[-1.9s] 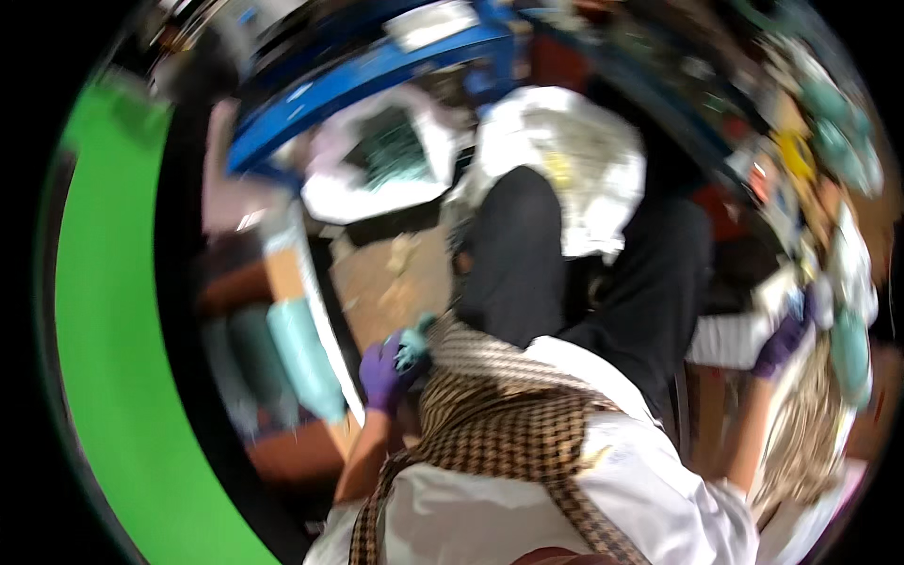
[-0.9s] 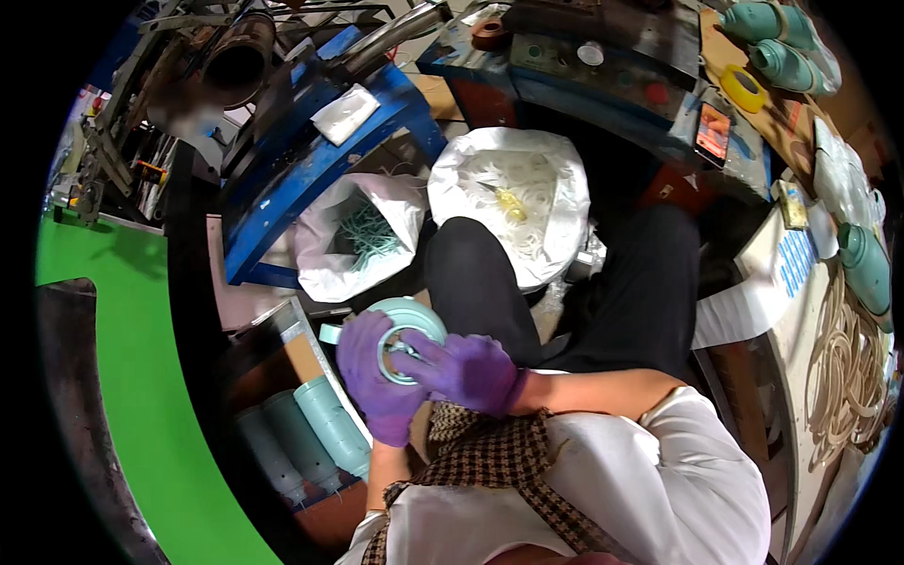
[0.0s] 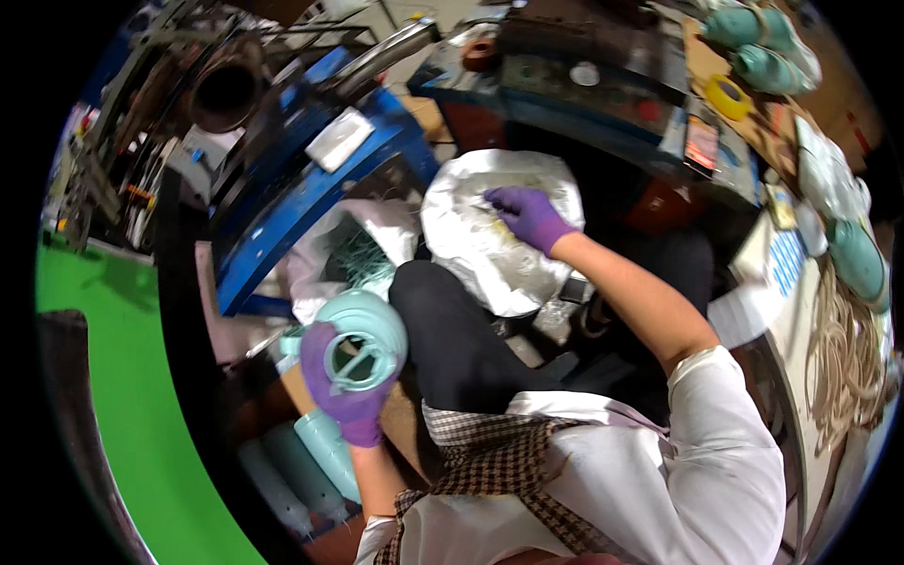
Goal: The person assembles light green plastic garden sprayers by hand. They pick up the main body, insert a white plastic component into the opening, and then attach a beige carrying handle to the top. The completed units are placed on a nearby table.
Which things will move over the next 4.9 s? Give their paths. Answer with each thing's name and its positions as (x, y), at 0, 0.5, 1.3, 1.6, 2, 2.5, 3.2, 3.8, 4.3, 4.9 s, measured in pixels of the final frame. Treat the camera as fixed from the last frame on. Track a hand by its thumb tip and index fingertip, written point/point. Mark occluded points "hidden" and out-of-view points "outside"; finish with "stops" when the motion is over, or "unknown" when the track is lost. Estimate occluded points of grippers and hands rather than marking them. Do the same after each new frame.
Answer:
light green plastic body: (359, 336) (367, 311) (258, 408) (281, 394) (312, 301) (342, 326) (411, 334) (418, 324) (417, 349) (530, 289)
yellow-handled trimming knife: (503, 229) (492, 240) (453, 310) (494, 250) (528, 198) (503, 221) stops
green plastic sprue: (356, 360) (360, 376) (421, 340) hidden hidden hidden hidden hidden hidden hidden
left hand: (388, 355)/(332, 330) (398, 360)/(341, 344) (441, 341)/(413, 302) (456, 319)/(434, 283) (346, 281)/(302, 261) (364, 374)/(300, 347) (418, 359)/(379, 326) (449, 360)/(416, 322) (462, 345)/(428, 309) (493, 414)/(526, 412)
right hand: (499, 208)/(485, 197) (507, 241)/(505, 228) (483, 312)/(456, 288) (505, 329)/(475, 291) (530, 234)/(511, 221) (506, 233)/(511, 226) (410, 394)/(400, 381) (429, 368)/(424, 364) (442, 374)/(434, 365) (773, 285)/(779, 277)

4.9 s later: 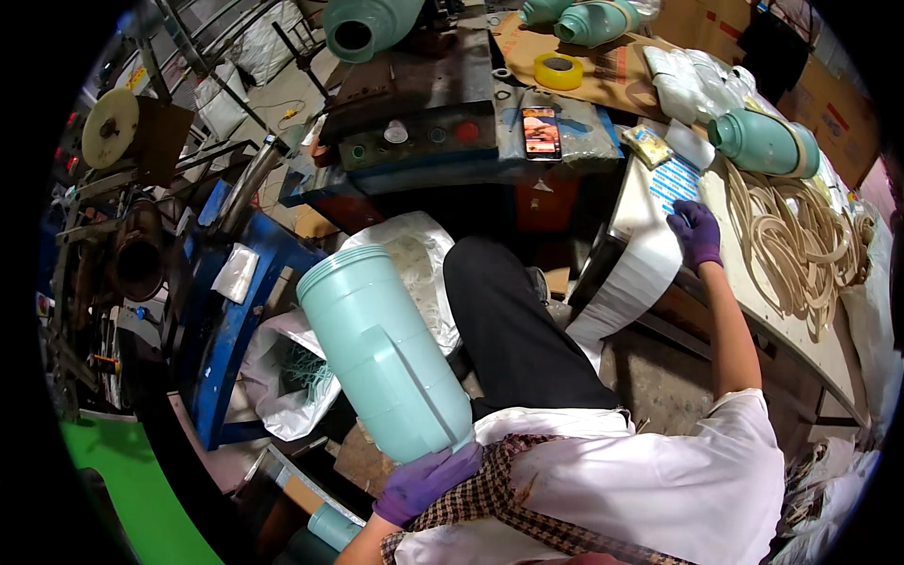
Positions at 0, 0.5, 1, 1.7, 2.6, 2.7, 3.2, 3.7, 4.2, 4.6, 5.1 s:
light green plastic body: (384, 353) (361, 365) (278, 429) (131, 370) (110, 305) stops
light green plastic body: (370, 24) (370, 24) (370, 24) (370, 24) outside (328, 46) (383, 377) (418, 369) (408, 370) (367, 416) (403, 378)
beige carrying handle: hidden hidden hidden hidden hidden hidden hidden hidden (401, 130) (233, 299) (324, 202)
small blue and white sticker: hidden (551, 230) (345, 315) hidden hidden hidden hidden hidden hidden hidden hidden
left hand: (441, 461)/(471, 448) (473, 469)/(488, 441) (449, 462)/(464, 435) (188, 419)/(149, 418) (325, 349)/(313, 317) (313, 372)/(271, 353) (249, 317)/(260, 298) (340, 281)/(351, 273) (323, 289)/(345, 272) (304, 345)/(311, 319) (297, 306)/(329, 285)
right hand: (673, 219)/(677, 207) (562, 224)/(560, 221) (349, 307)/(338, 265) (367, 328)/(357, 321) (384, 40)/(379, 45) (329, 134)/(334, 129) (748, 185)/(745, 164) (816, 229)/(820, 221) (500, 228)/(467, 205) (323, 340)/(307, 327) (393, 255)/(371, 241)

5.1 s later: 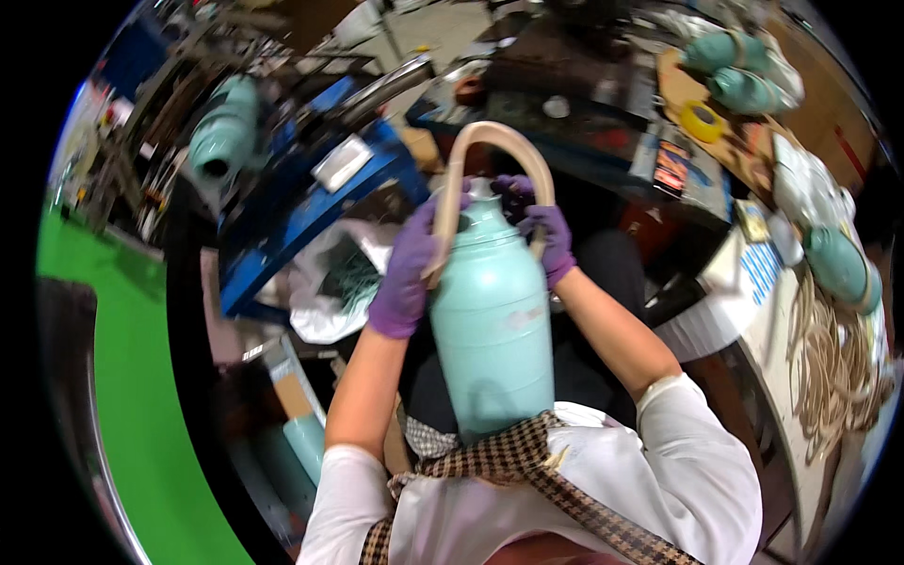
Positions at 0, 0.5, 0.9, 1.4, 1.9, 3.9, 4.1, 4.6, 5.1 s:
light green plastic body: (225, 129) (225, 129) (225, 129) (227, 195) (584, 0) hidden (581, 10) stops
light green plastic body: (492, 322) (420, 364) (709, 230) hidden hidden hidden hidden (880, 313) (880, 313)
light green plastic body: (305, 449) (305, 449) (305, 449) (305, 449) (305, 449) (390, 373) (394, 368) (367, 350) (313, 306)
beige carrying handle: (492, 133) (581, 254) (782, 238) hidden hidden hidden hidden hidden hidden
green plastic sprue: hidden hidden hidden hidden hidden (380, 371) (385, 373) (392, 386) hidden
left hand: (429, 210)/(463, 207) (505, 332)/(495, 304) (328, 120)/(330, 75) (248, 292)/(192, 267) (576, 36)/(544, 13) (388, 404)/(350, 343) (405, 389)/(348, 335) (419, 385)/(394, 343) (320, 320)/(288, 289)
right hand: (526, 209)/(510, 188) (544, 184)/(478, 203) (792, 268)/(802, 253) (845, 309)/(856, 307) (774, 305)/(796, 293) (389, 355)/(359, 307) (381, 360)/(363, 313) (408, 393)/(391, 370) (463, 303)/(451, 290)

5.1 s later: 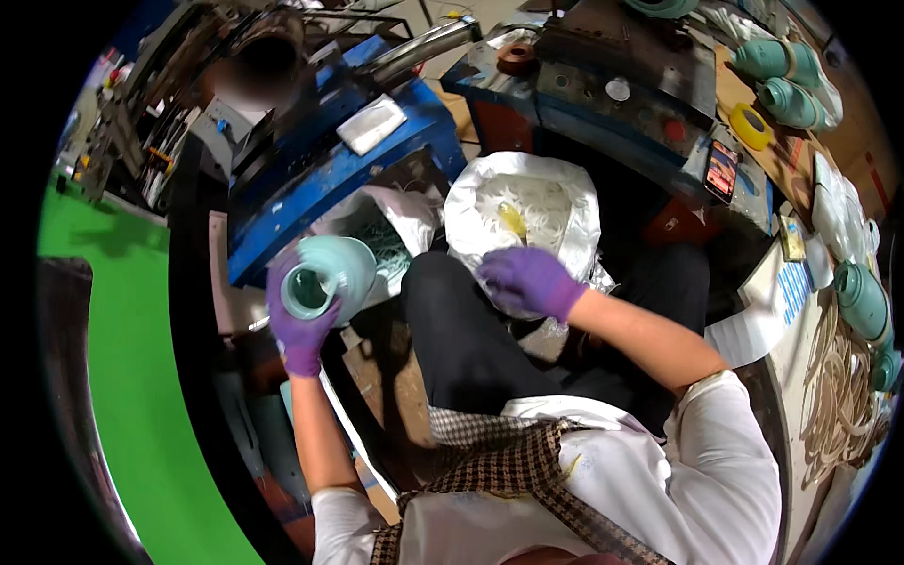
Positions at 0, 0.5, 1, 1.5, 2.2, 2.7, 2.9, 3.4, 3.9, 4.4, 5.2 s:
light green plastic body: (329, 278) (315, 292) (389, 336) (403, 334) (442, 285) (459, 285) (456, 285) (485, 292) (454, 311) (241, 263) (257, 41)
small blue and white sticker: hidden hidden hidden hidden hidden hidden hidden (504, 233) (477, 207) hidden hidden
left hand: (339, 298)/(304, 263) (312, 336)/(252, 308) (407, 389)/(363, 333) (443, 373)/(416, 322) (483, 423)/(503, 407) (500, 422)/(527, 409) (501, 420)/(528, 407) (532, 401)/(525, 398) (483, 426)/(498, 401) (269, 370)/(237, 362) (299, 123)/(299, 58)
right hand: (499, 288)/(488, 273) (546, 215)/(545, 215) (406, 409)/(400, 393) (415, 379)/(411, 374) (765, 295)/(769, 288) (779, 281)/(779, 281) (786, 281)/(788, 280) (522, 223)/(521, 217) (480, 204)/(489, 159) (493, 247)/(497, 216) (663, 46)/(657, 14)

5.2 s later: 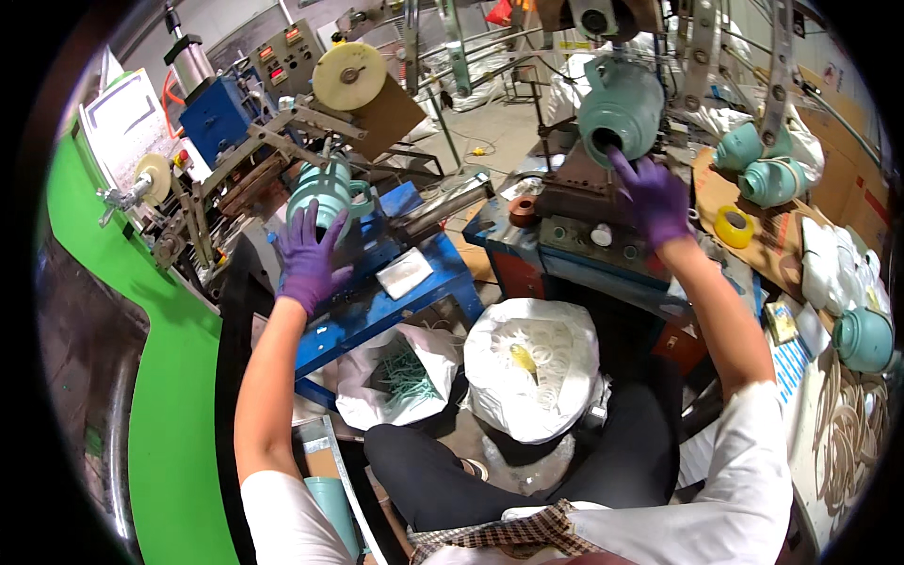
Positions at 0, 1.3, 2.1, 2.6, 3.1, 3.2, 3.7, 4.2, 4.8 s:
light green plastic body: (620, 113) (524, 429) (490, 450) (511, 434) (507, 452) (535, 448) (880, 339) (889, 324) (889, 324)
light green plastic body: (325, 198) (293, 251) (293, 251) (293, 251) (293, 251) (293, 251) (328, 197) (323, 211) (626, 146)
beige carrying handle: hidden hidden (450, 286) (499, 274) (575, 382) (594, 420) hidden hidden hidden
left hand: (353, 265)/(354, 212) (503, 320)/(512, 327) (459, 361)/(480, 347) (438, 340)/(474, 312) (483, 456)/(500, 433) (504, 479)/(525, 440) (366, 263)/(372, 212) (350, 273)/(333, 215) (588, 181)/(585, 174)

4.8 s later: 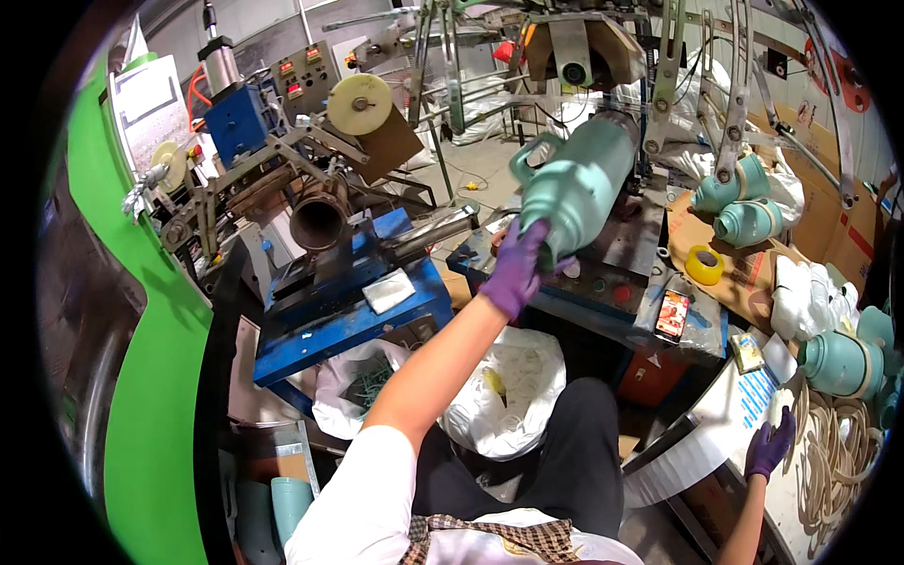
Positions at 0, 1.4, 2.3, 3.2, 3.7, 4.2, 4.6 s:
light green plastic body: (291, 506) (287, 508) (367, 457) (327, 410) (363, 466) (370, 447) (373, 446)
left hand: (547, 218)/(548, 212) (271, 542)/(272, 543) (418, 486)/(385, 448) (337, 428)/(258, 400) (375, 478)/(314, 432) (401, 486)/(340, 421) (403, 482)/(365, 430)
right hand: (771, 426)/(788, 410) (755, 377)/(758, 362) (415, 505)/(390, 477) (518, 383)/(521, 381) (424, 419)/(420, 412) (379, 487)/(371, 478) (386, 483)/(382, 477)

